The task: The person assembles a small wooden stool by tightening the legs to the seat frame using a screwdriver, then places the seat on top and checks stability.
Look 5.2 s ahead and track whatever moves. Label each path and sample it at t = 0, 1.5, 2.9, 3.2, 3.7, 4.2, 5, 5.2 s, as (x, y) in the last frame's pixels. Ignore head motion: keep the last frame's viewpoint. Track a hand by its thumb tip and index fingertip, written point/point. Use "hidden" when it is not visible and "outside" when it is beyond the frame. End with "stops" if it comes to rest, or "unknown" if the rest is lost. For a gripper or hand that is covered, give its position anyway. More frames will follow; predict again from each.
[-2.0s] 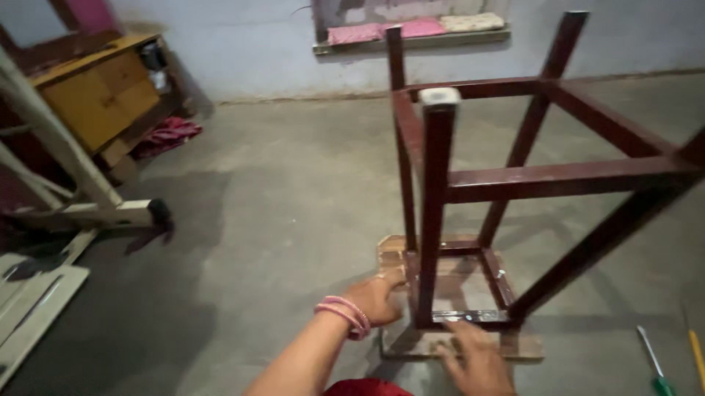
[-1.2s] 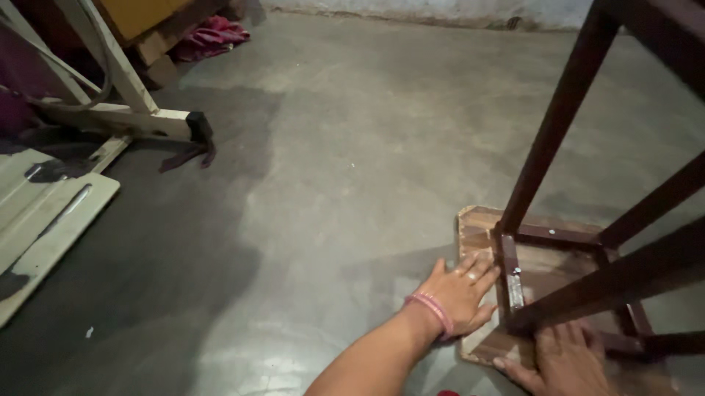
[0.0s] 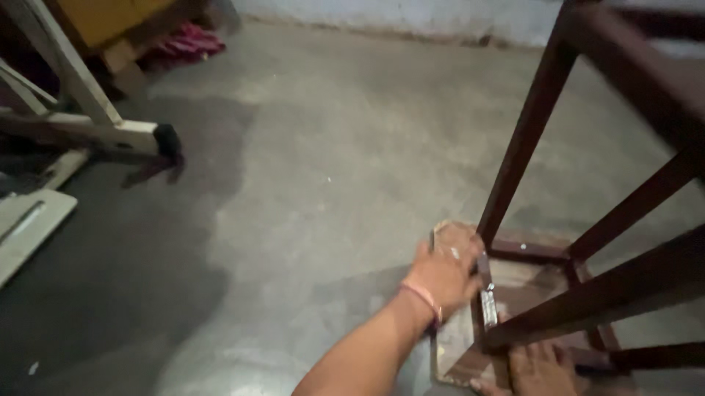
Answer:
dark red stool with wooden seat: (578, 225) (639, 215) (650, 214) (631, 211) (648, 221) (677, 215) (593, 209) (584, 204)
left hand: (471, 282)/(464, 254) (596, 295)/(569, 299) (608, 282)/(580, 301) (608, 281)/(584, 305) (616, 281)/(596, 297) (603, 284)/(574, 304) (556, 252)/(549, 269) (553, 243)/(546, 253)
right hand: (484, 386)/(514, 323) (536, 382)/(572, 333) (653, 316)/(649, 327) (599, 362)/(624, 352) (561, 374)/(578, 338) (597, 378)/(594, 358) outside/(584, 359) outside/(583, 360)

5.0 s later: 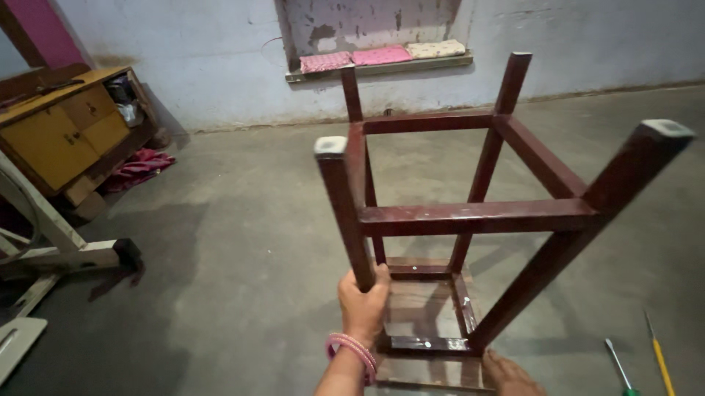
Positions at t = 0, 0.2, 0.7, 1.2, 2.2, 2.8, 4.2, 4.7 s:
dark red stool with wooden seat: (446, 231) (439, 229) (448, 235) (444, 239) (442, 236) (433, 239) (452, 223) (453, 226)
left hand: (385, 268)/(385, 280) (379, 263)/(381, 270) (386, 275)/(385, 294) (382, 278)/(380, 291) (381, 281)/(378, 289) (375, 281)/(374, 292) (389, 269)/(386, 284) (391, 269)/(388, 284)
right hand: (487, 385)/(487, 349) (485, 387)/(486, 350) (494, 360)/(489, 338) (479, 324)/(462, 305) (492, 353)/(480, 322) (470, 292)/(468, 271) outside/(422, 364) outside/(461, 366)

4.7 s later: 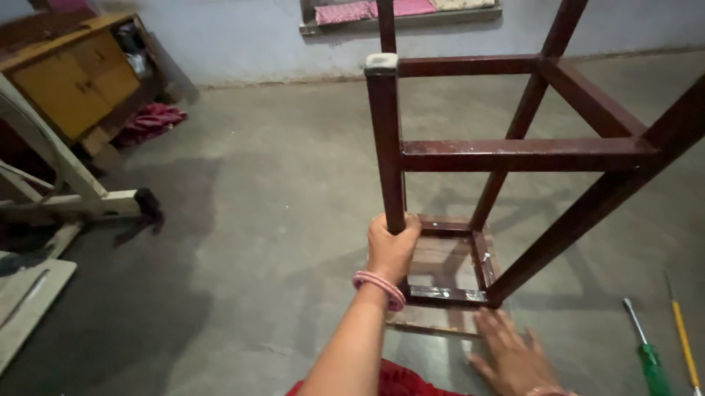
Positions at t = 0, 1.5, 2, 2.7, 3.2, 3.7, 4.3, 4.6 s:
dark red stool with wooden seat: (485, 171) (485, 172) (469, 171) stops
left hand: (416, 215)/(412, 230) (420, 221)/(415, 232) (430, 331)/(397, 315) (412, 338)/(393, 304) (459, 358)/(461, 313) (405, 334)/(384, 302) (390, 317)/(371, 288) (394, 314)/(384, 280)
right hand: (467, 358)/(476, 314) (437, 360)/(438, 314) (476, 347)/(490, 310) (478, 351)/(485, 315) (500, 362)/(485, 312) (490, 359)/(491, 320) (509, 334)/(533, 308) (505, 327)/(504, 303)

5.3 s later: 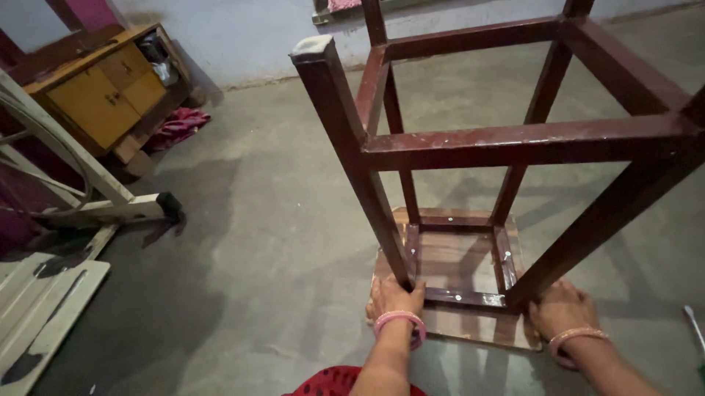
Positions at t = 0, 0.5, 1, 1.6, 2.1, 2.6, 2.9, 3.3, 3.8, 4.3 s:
dark red stool with wooden seat: (490, 165) (471, 164) (480, 170) (478, 168) (455, 181) (468, 168) (466, 164) (467, 167) (468, 165) (475, 158)
left hand: (423, 286)/(406, 282) (486, 328)/(463, 277) (487, 325)/(460, 277) (485, 327)/(459, 278) (483, 331)/(454, 280) (485, 327)/(457, 277) (487, 327)/(458, 275) (488, 328)/(458, 277) (487, 326)/(457, 275) (480, 326)/(455, 271)
right hand: (533, 305)/(534, 291) (515, 318)/(516, 299) (521, 292)/(518, 258) (515, 276)/(512, 251) (506, 245)/(508, 228) (516, 299)/(516, 263) (521, 292)/(513, 260) (517, 257)/(513, 232) (539, 305)/(522, 268) (533, 305)/(525, 279)

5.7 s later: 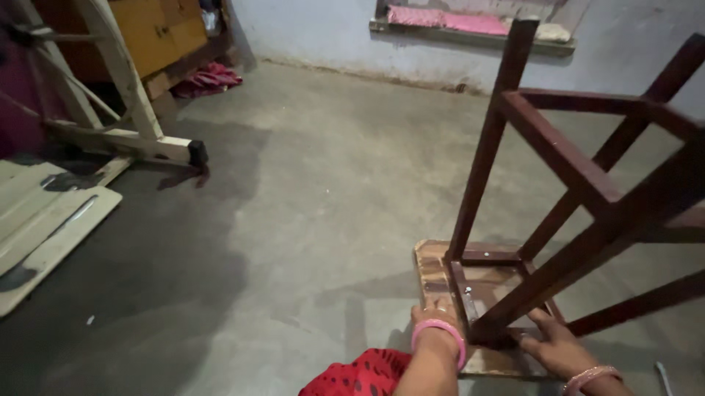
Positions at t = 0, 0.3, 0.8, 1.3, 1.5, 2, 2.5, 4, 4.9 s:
dark red stool with wooden seat: (562, 215) (547, 220) (532, 241) (543, 221) (548, 215) (567, 230) (557, 226) (531, 243) (566, 238)
left hand: (456, 334)/(447, 307) (457, 328)/(452, 301) (455, 308)/(444, 276) (455, 319)/(452, 292) (452, 333)/(453, 300) (458, 357)/(449, 302) (442, 331)/(448, 304) (449, 366)/(447, 315) (438, 345)/(458, 307)
right hand: (517, 336)/(514, 308) (502, 341)/(506, 328) (510, 357)/(493, 329) (496, 338)/(498, 335) (513, 347)/(498, 326) (493, 351)/(496, 332) (506, 324)/(502, 307) (467, 299)/(461, 276) (494, 359)/(495, 337)

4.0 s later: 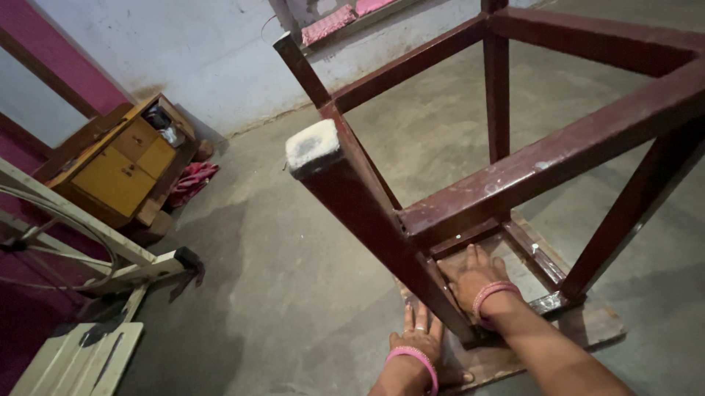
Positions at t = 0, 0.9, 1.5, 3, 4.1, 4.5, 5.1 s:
dark red stool with wooden seat: (496, 192) (520, 176) (515, 171) (498, 181) (475, 194) (466, 184) (471, 166)
left hand: (456, 367)/(441, 309) (434, 350)/(445, 298) (474, 379)/(441, 294) (426, 336)/(422, 288) (477, 338)/(459, 287) (470, 327)/(458, 284) (467, 319)/(459, 287)
right hand: (452, 285)/(441, 260) (488, 350)/(487, 320) (495, 355)/(514, 312) (636, 307)/(618, 299) (556, 310)/(542, 246) (562, 306)/(540, 241) (573, 297)/(550, 243)

